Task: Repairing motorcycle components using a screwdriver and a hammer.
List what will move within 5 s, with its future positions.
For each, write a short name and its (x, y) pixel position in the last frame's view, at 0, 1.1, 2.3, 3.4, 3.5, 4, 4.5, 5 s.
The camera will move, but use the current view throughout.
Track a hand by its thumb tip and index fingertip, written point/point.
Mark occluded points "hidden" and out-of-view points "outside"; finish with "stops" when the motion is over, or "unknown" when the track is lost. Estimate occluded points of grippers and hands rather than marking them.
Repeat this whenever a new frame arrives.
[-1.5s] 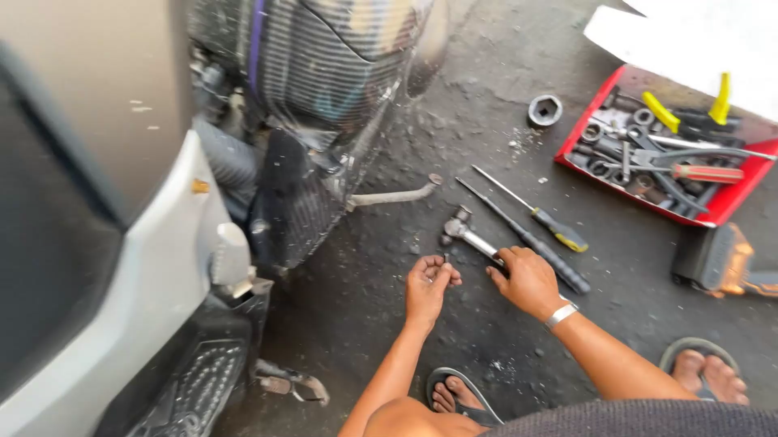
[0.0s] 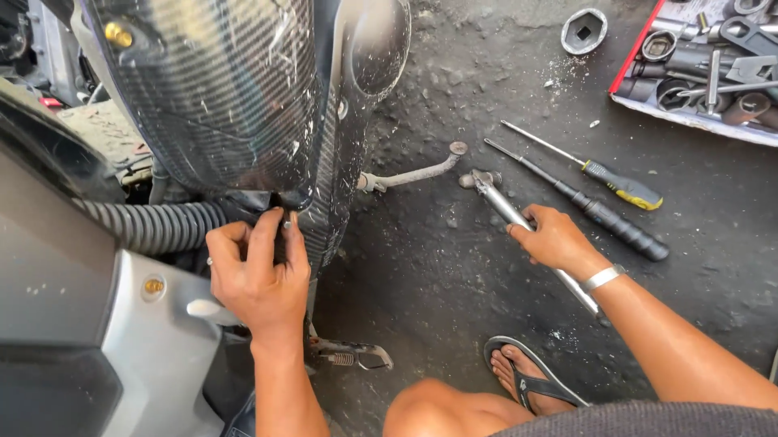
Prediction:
ball-peen hammer with metal handle: (508, 212) (506, 204) (454, 224) (348, 275) (348, 274) (364, 302) (346, 274) (349, 273)
right hand: (513, 231)/(520, 229) (512, 224)/(523, 231) (455, 256)/(464, 248) (363, 296)/(392, 287) (364, 295)/(389, 283) (376, 318)/(382, 288) (360, 294)/(391, 286) (362, 292)/(397, 284)

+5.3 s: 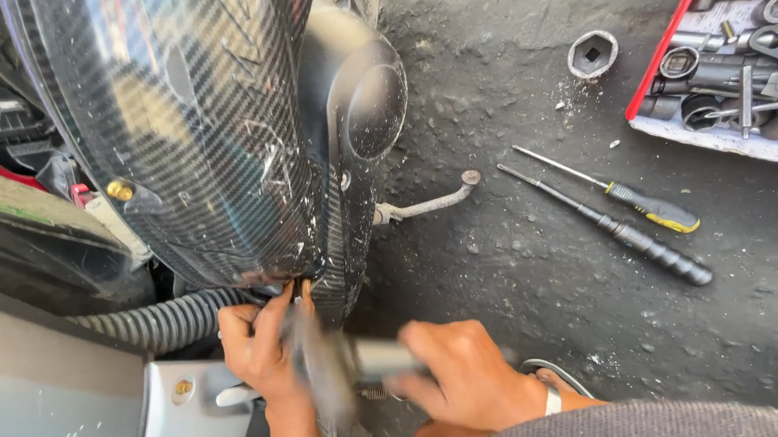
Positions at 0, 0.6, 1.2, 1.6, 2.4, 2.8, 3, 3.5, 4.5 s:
left hand: (300, 285)/(285, 281) (307, 295)/(284, 297) (304, 294)/(284, 288) (304, 293)/(286, 290) (303, 287)/(284, 287) (301, 285)/(290, 290) (302, 286)/(286, 285) (301, 286)/(286, 284) (303, 285)/(287, 291)

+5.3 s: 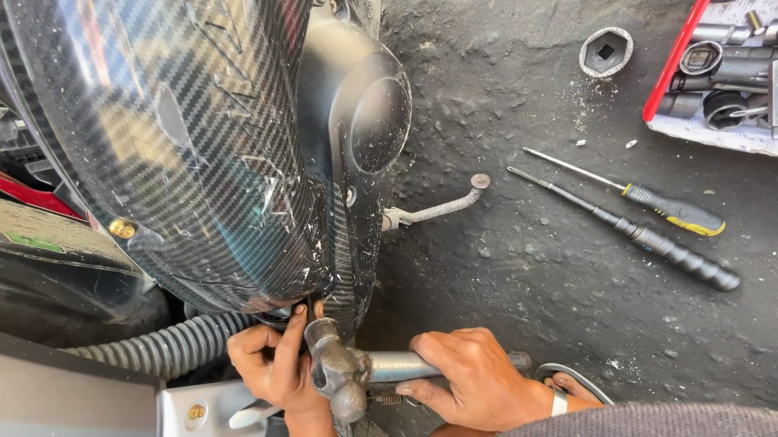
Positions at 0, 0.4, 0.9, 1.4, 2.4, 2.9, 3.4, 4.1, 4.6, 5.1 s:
ball-peen hammer with metal handle: (385, 365) (385, 364) (388, 361) (386, 363) (388, 367) (393, 387) (392, 373) (397, 372) (400, 367) (390, 363)
left hand: (316, 303)/(295, 305) (316, 301)/(295, 306) (304, 318)/(292, 309) (317, 303)/(295, 306) (313, 301)/(296, 307) (315, 299)/(297, 306) (312, 302)/(295, 308) (318, 301)/(301, 307) (318, 303)/(301, 309) (315, 297)/(296, 307)
right hand: (399, 387)/(424, 364) (399, 386)/(424, 363) (402, 384)/(424, 359) (398, 384)/(423, 360) (400, 386)/(421, 358) (406, 402)/(421, 363) (401, 391)/(421, 358) (408, 390)/(422, 354) (409, 385)/(427, 356) (403, 383)/(423, 352)

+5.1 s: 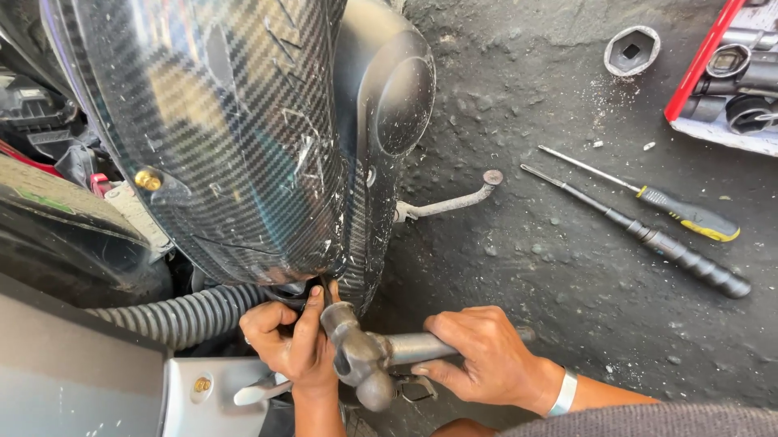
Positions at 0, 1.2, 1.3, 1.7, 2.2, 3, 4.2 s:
ball-peen hammer with metal handle: (402, 348) (410, 372) (407, 360) (402, 346) (413, 352) (416, 343) (588, 223)
short dark screwdriver bit: (327, 294) (328, 299) (327, 297) (327, 294) (327, 294) (328, 300) (499, 308)
left hand: (328, 280)/(311, 287) (328, 283)/(314, 289) (330, 281)/(312, 287) (332, 282)/(317, 289) (331, 284)/(316, 290) (329, 288)/(317, 297) (498, 393)/(497, 359)
right hand: (417, 369)/(436, 340) (419, 392)/(435, 356) (417, 381)/(436, 349) (414, 366)/(442, 343) (426, 372)/(452, 350) (425, 367)/(448, 348) (510, 303)/(513, 308)

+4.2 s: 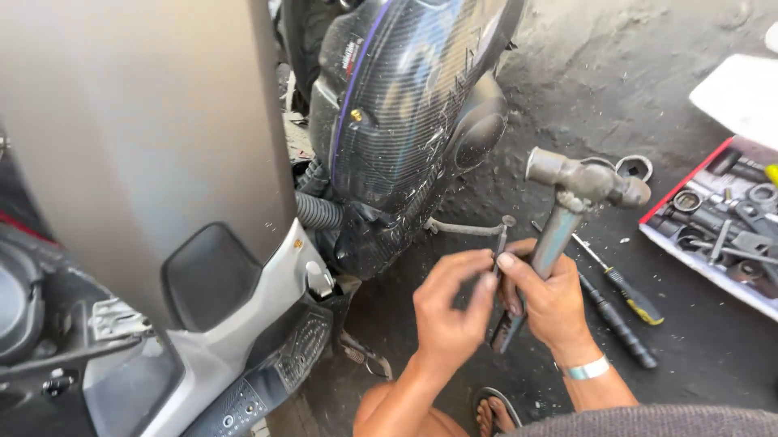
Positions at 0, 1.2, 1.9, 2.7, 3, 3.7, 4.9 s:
ball-peen hammer with metal handle: (560, 227) (532, 256) (500, 260) (470, 263) (460, 262) (461, 269) (457, 278)
short dark screwdriver bit: (500, 249) (416, 221) (407, 222) (407, 220) (407, 223) (406, 228) (404, 229)
left hand: (489, 275)/(493, 263) (402, 223)/(413, 213) (394, 223)/(406, 214) (392, 218)/(405, 213) (392, 221)/(405, 215) stops
right hand: (504, 257)/(503, 265) (493, 274)/(495, 280) (474, 278)/(479, 288) (456, 273)/(463, 283) (456, 271)/(462, 286) (451, 269)/(461, 284) (446, 283)/(458, 289)

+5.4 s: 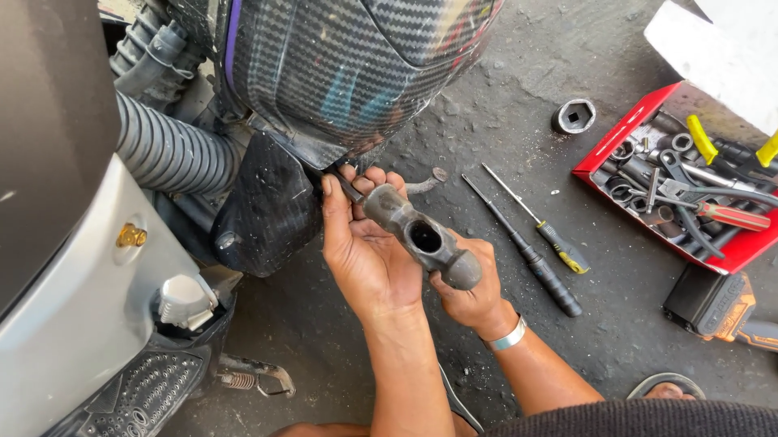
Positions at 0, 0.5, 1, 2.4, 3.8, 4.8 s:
ball-peen hammer with metal handle: (432, 251) (435, 259) (437, 239) (434, 226) (436, 220) (431, 226)
short dark screwdriver bit: (349, 188) (349, 187) (353, 181) (352, 169) (360, 163) (361, 170)
left hand: (325, 181)/(347, 168) (324, 181)/(346, 171) (328, 176)/(348, 167) (333, 172)/(348, 163) (342, 161)/(350, 152) (339, 168)/(352, 161)
right hand: (432, 261)/(431, 266) (433, 277)/(433, 274) (440, 263)/(434, 283) (440, 251)/(435, 275) (447, 241)/(432, 269) (439, 242)/(429, 267)

